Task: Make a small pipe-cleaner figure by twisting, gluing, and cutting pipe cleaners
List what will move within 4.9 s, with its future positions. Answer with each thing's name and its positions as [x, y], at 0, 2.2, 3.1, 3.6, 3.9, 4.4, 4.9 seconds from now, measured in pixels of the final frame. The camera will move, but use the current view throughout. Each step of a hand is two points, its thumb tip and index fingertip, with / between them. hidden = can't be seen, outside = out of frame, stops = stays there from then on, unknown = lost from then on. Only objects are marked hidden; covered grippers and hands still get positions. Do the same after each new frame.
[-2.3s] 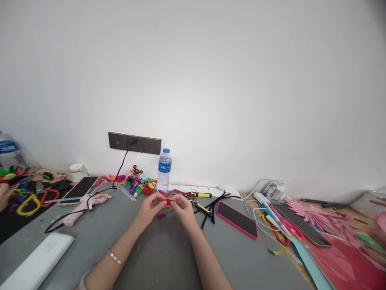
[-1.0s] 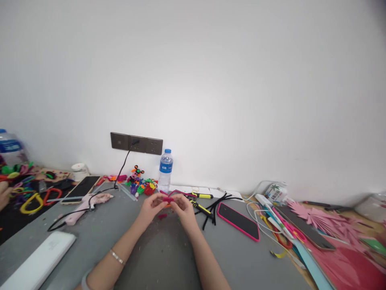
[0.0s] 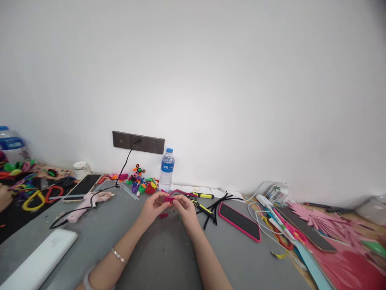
pale pink hot glue gun: [89, 201] [91, 199] [143, 179] [187, 187] [195, 196] [192, 201] [185, 204]
right hand: [174, 200]/[173, 201] [62, 221]/[74, 216] [137, 195]/[139, 190] [183, 205]/[190, 201] [189, 205]/[190, 205] [192, 205]/[182, 205] [182, 211]/[176, 215]

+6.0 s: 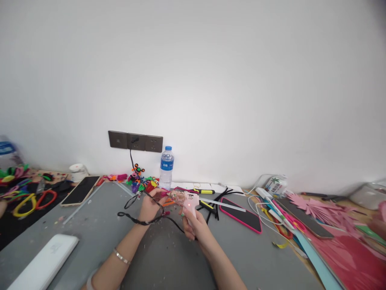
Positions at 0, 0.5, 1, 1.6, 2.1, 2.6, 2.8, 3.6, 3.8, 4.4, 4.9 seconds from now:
short magenta pipe-cleaner piece: [166, 214] [166, 214] [166, 214] [166, 214] [166, 214] [166, 214] [166, 214] [166, 214] [166, 212] [177, 194] [173, 196]
pale pink hot glue gun: [188, 201] [189, 200] [189, 200] [196, 197] [111, 181] [92, 209] stops
right hand: [184, 208]/[180, 214] [186, 207]/[182, 214] [186, 206]/[183, 213] [195, 200]/[185, 200] [97, 201]/[113, 180] [86, 227]/[98, 194] [65, 248]/[77, 205] [170, 212]/[165, 214] [172, 211]/[167, 212] [177, 193]/[178, 198] [175, 196]/[175, 200]

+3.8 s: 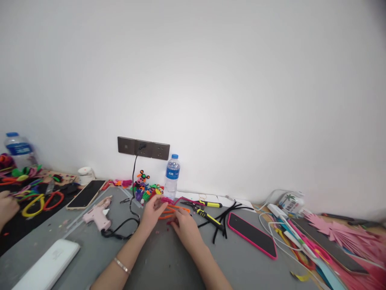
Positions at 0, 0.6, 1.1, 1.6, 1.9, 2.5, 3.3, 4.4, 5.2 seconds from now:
magenta pipe-cleaner figure: [166, 201] [171, 204] [173, 206] stops
short magenta pipe-cleaner piece: [169, 223] [183, 205] [178, 206] [177, 208] [176, 209] stops
left hand: [168, 203]/[165, 200] [173, 208]/[171, 205] [175, 211]/[174, 208] [175, 211]/[175, 209] [175, 212]/[174, 210] [175, 212]/[173, 211] [174, 211]/[174, 209] [173, 210]/[175, 205] [173, 212]/[173, 210]
right hand: [176, 223]/[171, 223] [183, 205]/[183, 210] [180, 207]/[180, 212] [178, 208]/[179, 212] stops

